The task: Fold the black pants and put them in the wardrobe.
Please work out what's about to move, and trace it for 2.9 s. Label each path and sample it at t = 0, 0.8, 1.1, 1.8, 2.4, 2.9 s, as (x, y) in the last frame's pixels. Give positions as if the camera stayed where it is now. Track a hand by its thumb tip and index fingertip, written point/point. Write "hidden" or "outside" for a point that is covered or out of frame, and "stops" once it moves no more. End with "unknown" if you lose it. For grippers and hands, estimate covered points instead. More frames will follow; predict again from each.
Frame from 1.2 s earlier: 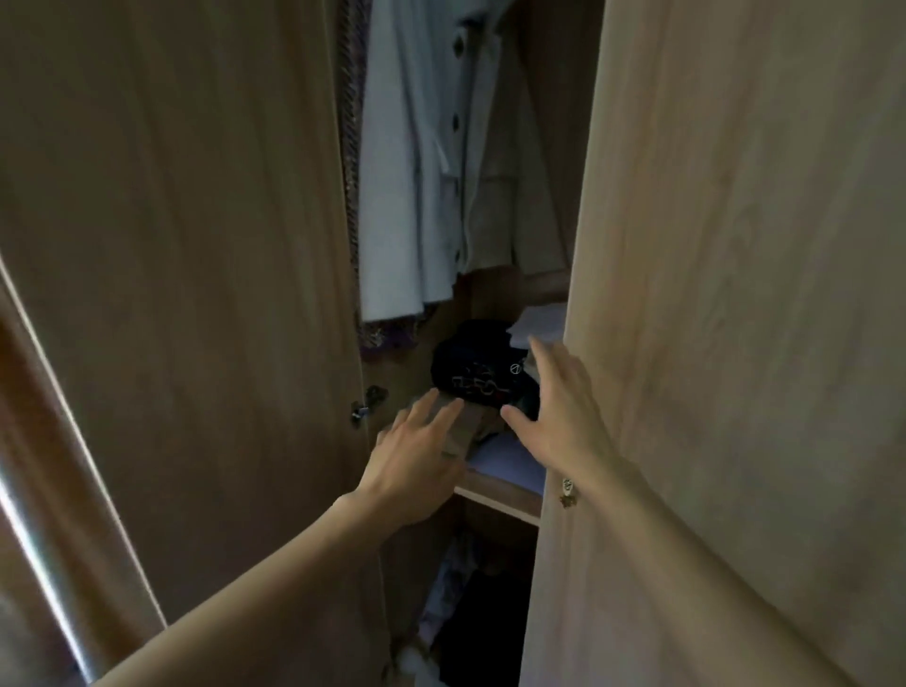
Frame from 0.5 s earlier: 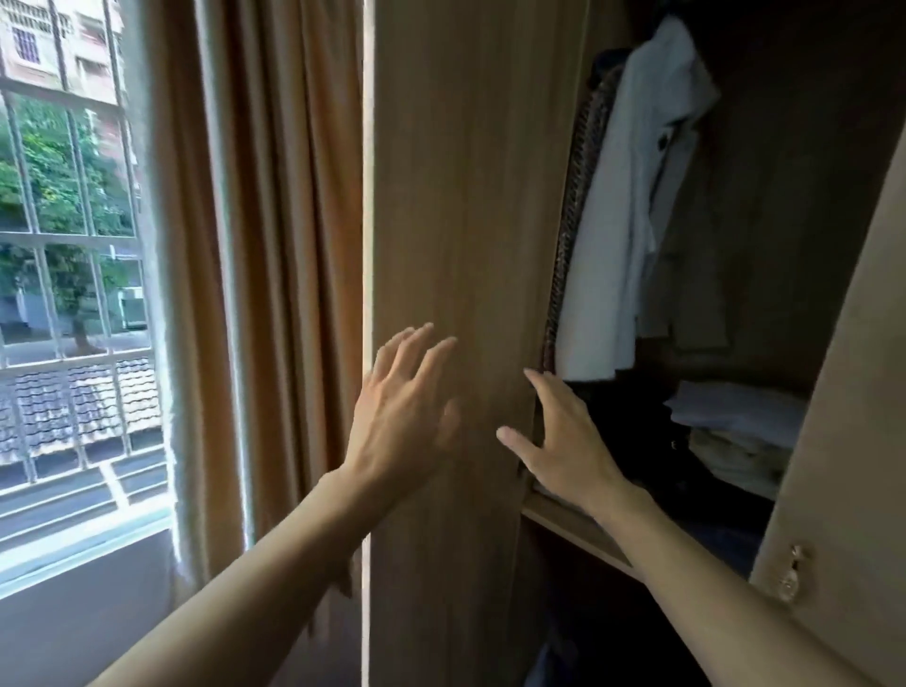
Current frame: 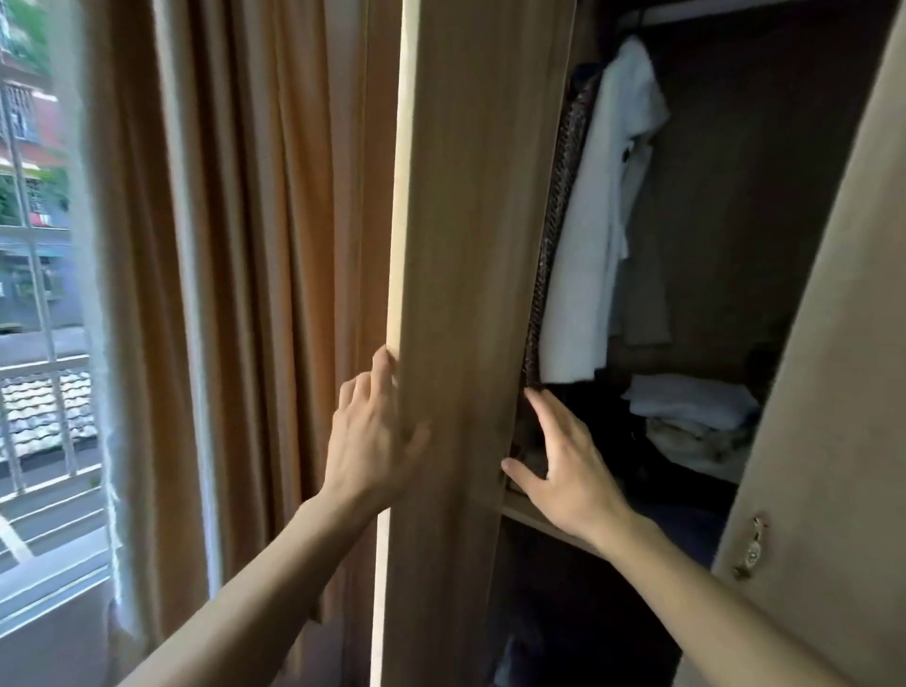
light wooden wardrobe door: (460, 340) (598, 356) (635, 338) (641, 317) (613, 328) (613, 315)
left hand: (428, 423)/(386, 352) (650, 444)/(652, 386) (708, 465)/(740, 407) (709, 452)/(771, 391) (704, 442)/(746, 387) (693, 450)/(748, 386)
right hand: (502, 456)/(531, 382) (654, 499)/(667, 442) (700, 497)/(740, 431) (756, 444)/(840, 393) (743, 442)/(836, 385) (751, 443)/(836, 381)

